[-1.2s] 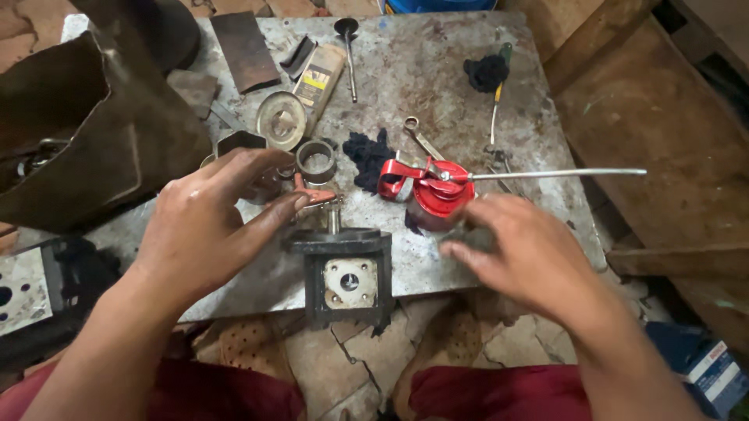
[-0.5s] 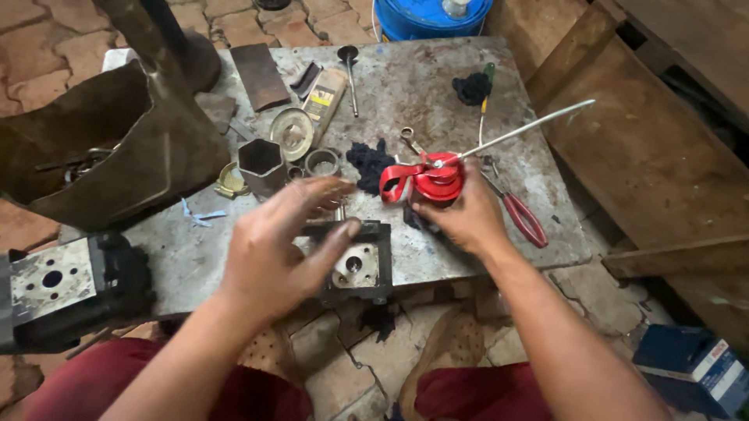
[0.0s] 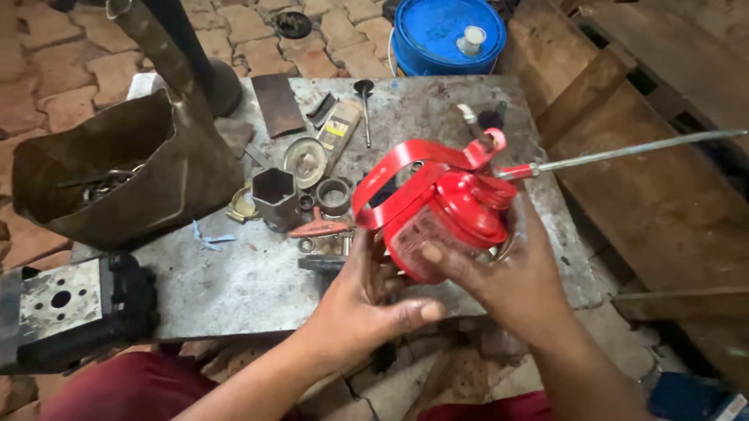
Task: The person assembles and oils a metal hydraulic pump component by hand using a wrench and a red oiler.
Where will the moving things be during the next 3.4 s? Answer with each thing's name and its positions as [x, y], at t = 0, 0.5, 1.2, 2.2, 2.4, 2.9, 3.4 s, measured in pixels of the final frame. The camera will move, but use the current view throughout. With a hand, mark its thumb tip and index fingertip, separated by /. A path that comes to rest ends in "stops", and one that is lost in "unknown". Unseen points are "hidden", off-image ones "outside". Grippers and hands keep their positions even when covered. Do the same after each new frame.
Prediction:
red pump oil can: [445, 222] [435, 250] [428, 218] [426, 202] [429, 198] [416, 196] [417, 187]
left hand: [433, 310]/[400, 203] [412, 301]/[423, 228] [404, 264]/[390, 207] [445, 266]/[360, 170] [391, 217]/[402, 187] [416, 241]/[390, 174] [431, 254]/[361, 150]
right hand: [433, 253]/[466, 182] [490, 211]/[465, 161] [495, 171]/[458, 161] [502, 161]/[469, 152] [504, 164]/[471, 149] [491, 159]/[469, 137] [484, 148]/[465, 135]

